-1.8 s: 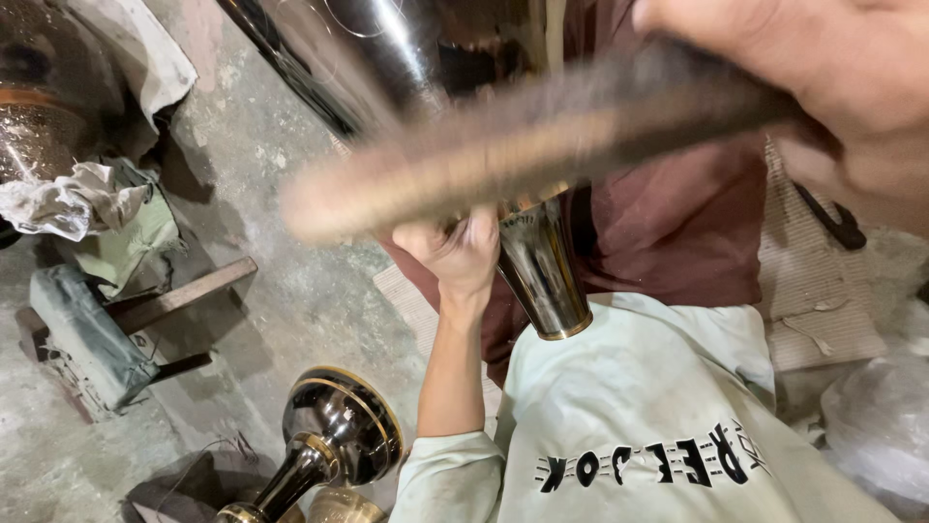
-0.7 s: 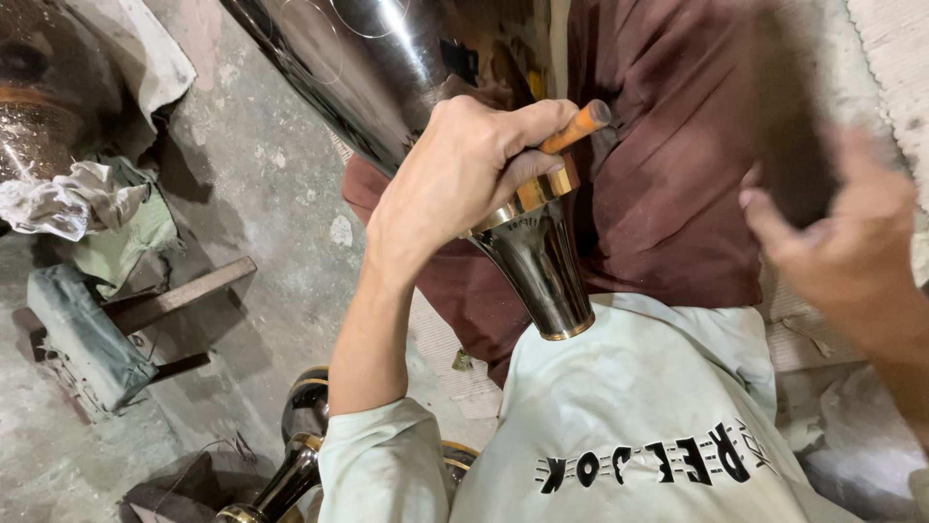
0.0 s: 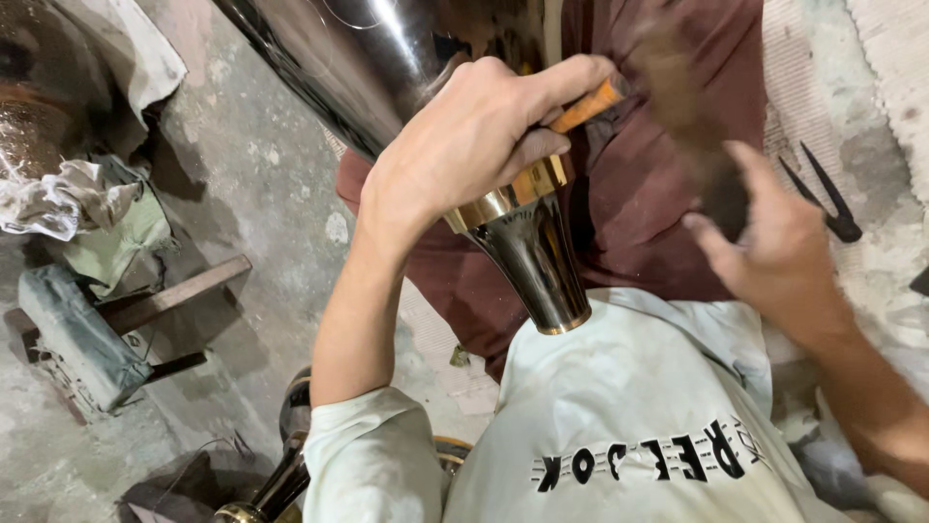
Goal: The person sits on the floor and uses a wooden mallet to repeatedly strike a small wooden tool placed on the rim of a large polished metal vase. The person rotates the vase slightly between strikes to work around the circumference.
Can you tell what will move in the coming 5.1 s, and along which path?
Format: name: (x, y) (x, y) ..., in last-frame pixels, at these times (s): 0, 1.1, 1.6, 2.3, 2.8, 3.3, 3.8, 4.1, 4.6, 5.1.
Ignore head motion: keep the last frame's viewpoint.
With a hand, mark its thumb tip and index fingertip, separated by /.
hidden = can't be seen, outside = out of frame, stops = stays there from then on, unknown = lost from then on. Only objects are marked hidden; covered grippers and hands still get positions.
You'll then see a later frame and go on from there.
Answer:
large polished metal vase: (424, 70) (424, 70) (424, 70) (424, 70) (424, 70) (424, 70) (424, 70) (409, 52) (383, 30) (369, 104)
flat wooden mallet: (694, 131) (718, 110) (637, 73) (592, 106) (688, 82) (776, 122) (659, 197) (654, 274) stops
small orange-handled chisel: (586, 106) (582, 109) (486, 151) (528, 128) (562, 110) (604, 119) (297, 141) (253, 131) (253, 104) (291, 151)
left hand: (571, 142)/(608, 61) (558, 141)/(583, 74) (516, 138)/(485, 127) (519, 149)/(497, 146) (574, 133)/(562, 92) (585, 156)/(609, 101) (323, 134)/(318, 135) (277, 127)/(265, 102) (264, 95)/(221, 32) (302, 146)/(259, 102)
right hand: (686, 215)/(712, 141) (745, 158)/(791, 76) (757, 123)/(721, 28) (786, 73)/outside (790, 127)/(790, 31) (737, 201)/(772, 144) (648, 236)/(690, 180) outside outside outside

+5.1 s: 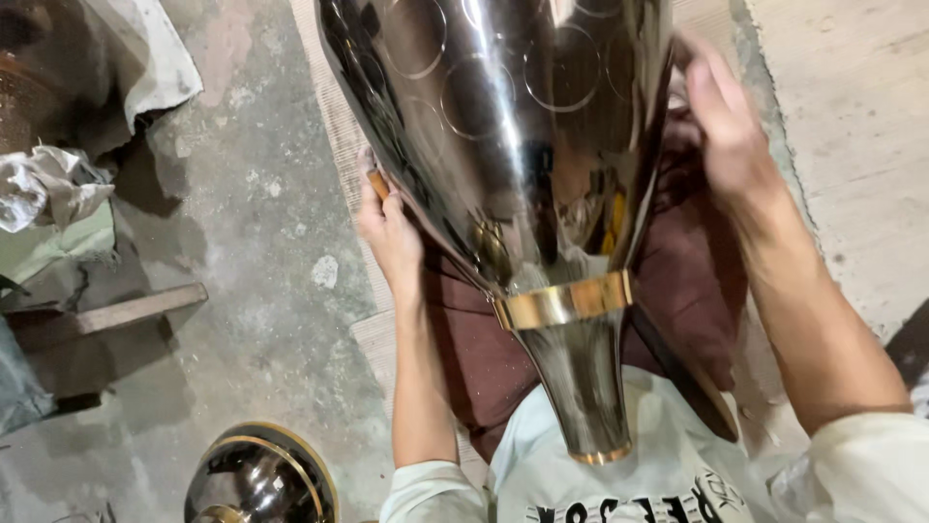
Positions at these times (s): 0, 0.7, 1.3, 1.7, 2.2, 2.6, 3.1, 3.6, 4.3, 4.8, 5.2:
flat wooden mallet: (682, 370) (719, 340) (690, 265) (796, 289) (756, 234) (730, 220) (704, 198) (648, 235) (683, 210) (753, 226) (734, 283)
small orange-handled chisel: (379, 186) (554, 227) (628, 258) (645, 284) (628, 270) (594, 268) (506, 279) (533, 270) (572, 258) (636, 259) (656, 278)
left hand: (391, 183)/(364, 135) (577, 269)/(570, 219) (608, 285)/(639, 231) (605, 291)/(653, 262) (597, 286)/(630, 243) (585, 289)/(592, 245) (546, 271)/(522, 263) (540, 271)/(518, 273) (581, 268)/(572, 243) (621, 287)/(630, 247) (641, 297)/(668, 260)
right hand: (700, 58)/(670, 24) (720, 353)/(726, 314) (701, 333)/(731, 313) (759, 310)/(784, 309) (810, 302)/(826, 296) (843, 305)/(838, 251) (821, 260)/(802, 197) (793, 227)/(758, 169) (819, 258)/(800, 192) (800, 310)/(830, 265) (779, 344)/(807, 319)

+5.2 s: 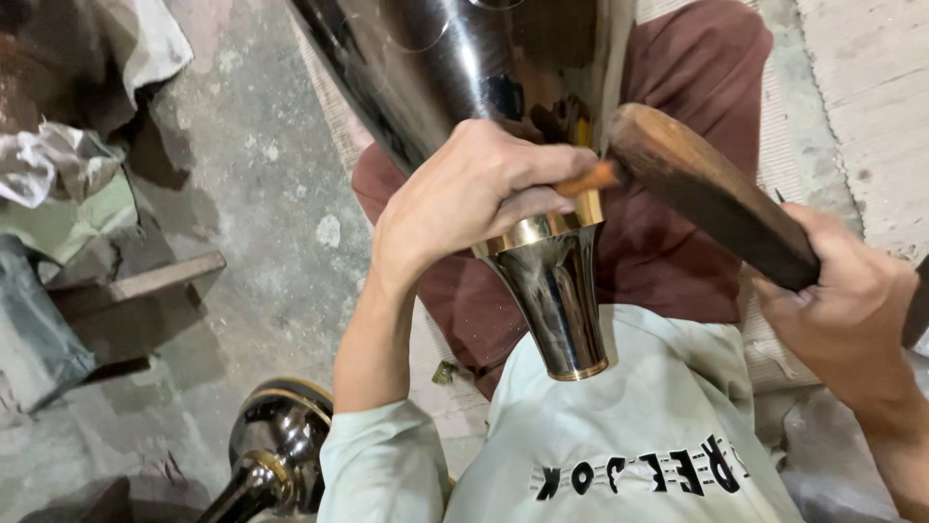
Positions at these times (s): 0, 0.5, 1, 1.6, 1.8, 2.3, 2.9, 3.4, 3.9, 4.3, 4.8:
flat wooden mallet: (711, 196) (691, 180) (720, 197) (861, 115) (826, 113) (671, 98) (609, 130) (703, 117) (817, 157) (698, 174) (770, 173)
small orange-handled chisel: (588, 179) (628, 149) (630, 173) (579, 153) (562, 151) (479, 179) (531, 164) (580, 149) (628, 169) (649, 135) (664, 152)
left hand: (576, 202)/(596, 157) (600, 183)/(650, 125) (598, 185)/(644, 157) (567, 186)/(581, 129) (561, 183)/(554, 133) (518, 174)/(490, 159) (538, 176)/(517, 170) (588, 174)/(583, 120) (606, 199)/(646, 150) (628, 172)/(670, 103) (630, 172)/(690, 130)
right hand: (755, 255)/(784, 224) (723, 250)/(747, 206) (747, 243)/(781, 209) (788, 204)/(826, 145) (817, 174)/(841, 130) (821, 142)/(771, 66) (784, 108)/(746, 25) (822, 168)/(807, 88) (754, 224)/(795, 189) (729, 244)/(753, 197) (760, 232)/(790, 214)

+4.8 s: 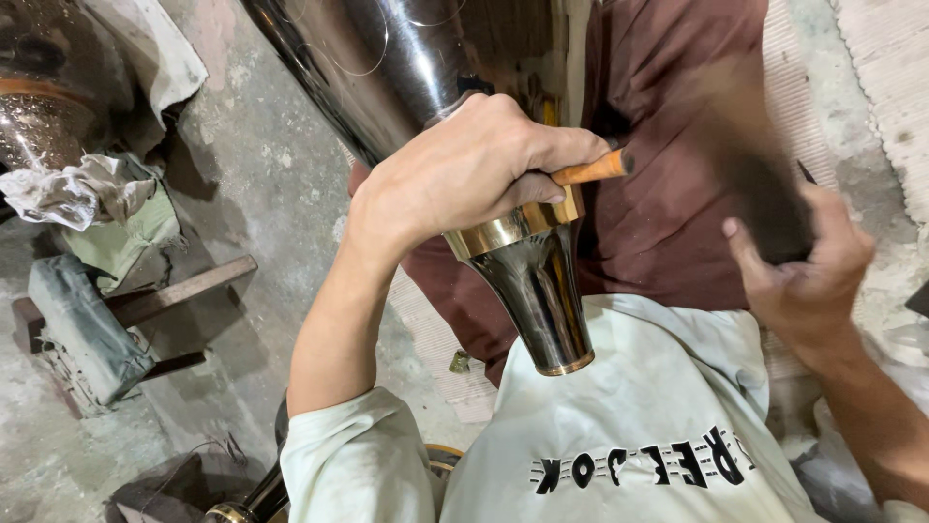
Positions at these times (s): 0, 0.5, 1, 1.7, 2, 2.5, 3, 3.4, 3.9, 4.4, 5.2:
flat wooden mallet: (748, 163) (794, 130) (711, 102) (569, 164) (539, 141) (652, 123) (696, 156) (684, 189) (689, 161) (749, 160) (682, 141)
small orange-handled chisel: (591, 169) (569, 158) (453, 190) (490, 175) (507, 168) (535, 156) (587, 152) (597, 182) (617, 144) (629, 168) (582, 146)
left hand: (561, 190)/(612, 145) (552, 194)/(574, 134) (496, 182)/(465, 165) (489, 201)/(469, 208) (500, 191)/(482, 194) (547, 178)/(531, 141) (566, 193)/(586, 141) (577, 201)/(600, 168) (591, 172)/(627, 127) (599, 173)/(646, 147) (567, 177)/(579, 112)
right hand: (740, 227)/(770, 206) (764, 231)/(801, 203) (769, 182)/(778, 119) (744, 105)/(693, 63) (747, 123)/(684, 66) (781, 182)/(765, 103) (724, 228)/(754, 203) (703, 256)/(736, 223) (693, 247)/(727, 208) (704, 227)/(751, 199) (755, 207)/(781, 137)

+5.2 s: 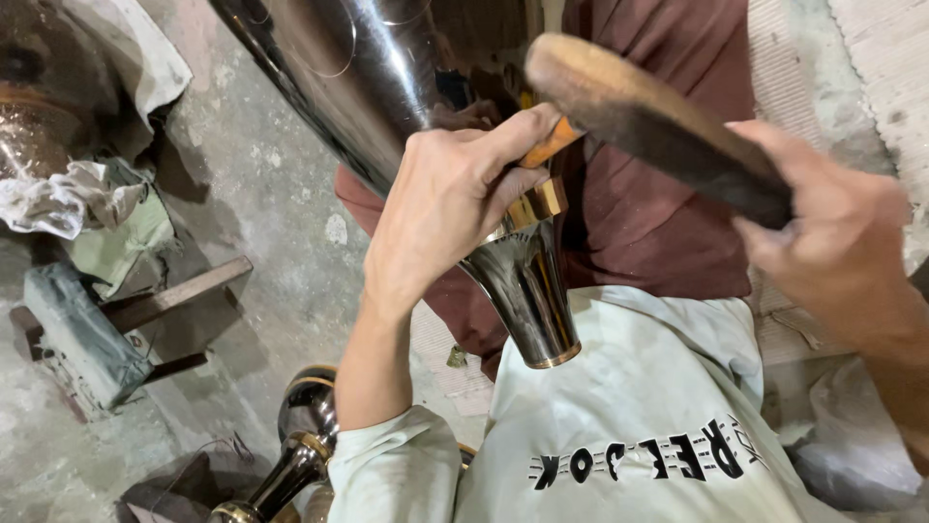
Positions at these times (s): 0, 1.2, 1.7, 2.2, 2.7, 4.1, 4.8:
large polished metal vase: (430, 94) (430, 94) (430, 94) (430, 94) (430, 94) (365, 78) (330, 160)
flat wooden mallet: (660, 131) (620, 89) (704, 100) (707, 176) (627, 198) (588, 282) (620, 262)
small orange-handled chisel: (552, 141) hidden (582, 134) (595, 164) (270, 179) (277, 142) (348, 185)
left hand: (539, 172)/(546, 106) (543, 156)/(515, 134) (560, 175)/(578, 115) (554, 191)/(591, 154) (308, 174)/(292, 167) (276, 119)/(249, 94) (384, 214)/(359, 177)
right hand: (736, 196)/(760, 124) (754, 81)/(724, 26) (735, 181)/(749, 141) (693, 223)/(712, 192) (638, 238)/(673, 189) unknown

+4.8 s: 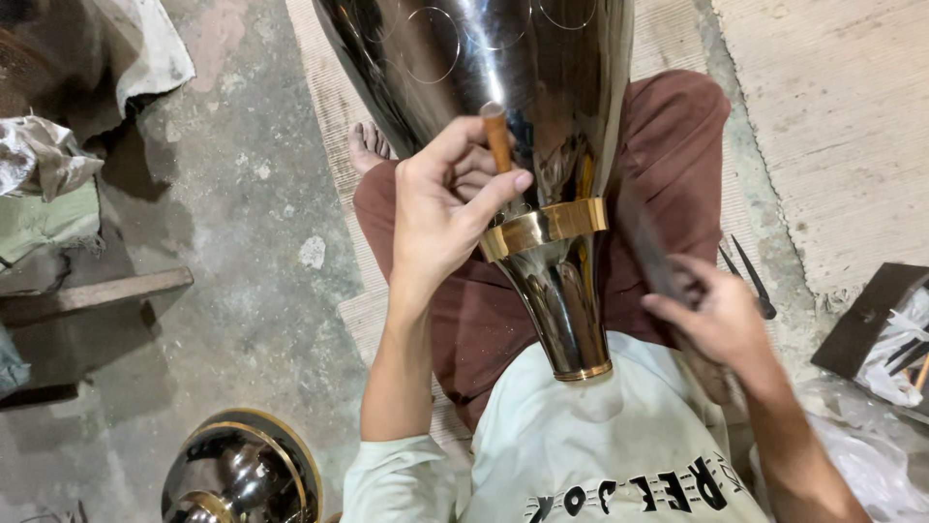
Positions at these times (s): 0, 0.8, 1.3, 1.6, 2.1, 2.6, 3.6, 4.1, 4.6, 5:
flat wooden mallet: (660, 276) (668, 189) (757, 202) (715, 192) (718, 130) (714, 121) (627, 146) (697, 122) (713, 208) (734, 205)
small orange-handled chisel: (498, 139) (596, 147) (631, 184) (607, 171) (574, 155) (534, 166) (559, 156) (572, 151) (613, 172) (639, 144)
left hand: (523, 171)/(511, 134) (583, 180)/(608, 117) (588, 186)/(640, 162) (566, 183)/(618, 144) (563, 182)/(566, 135) (537, 180)/(531, 143) (529, 190)/(510, 192) (574, 178)/(571, 140) (597, 194)/(622, 153) (622, 177)/(652, 120)
right hand: (647, 302)/(666, 259) (698, 252)/(723, 228) (733, 242)/(763, 218) (754, 240)/(782, 221) (790, 196)/(792, 179) (807, 172)/(787, 155) (785, 134)/(757, 93) (822, 189)/(810, 150) (764, 258)/(788, 237) (716, 275)/(741, 245)

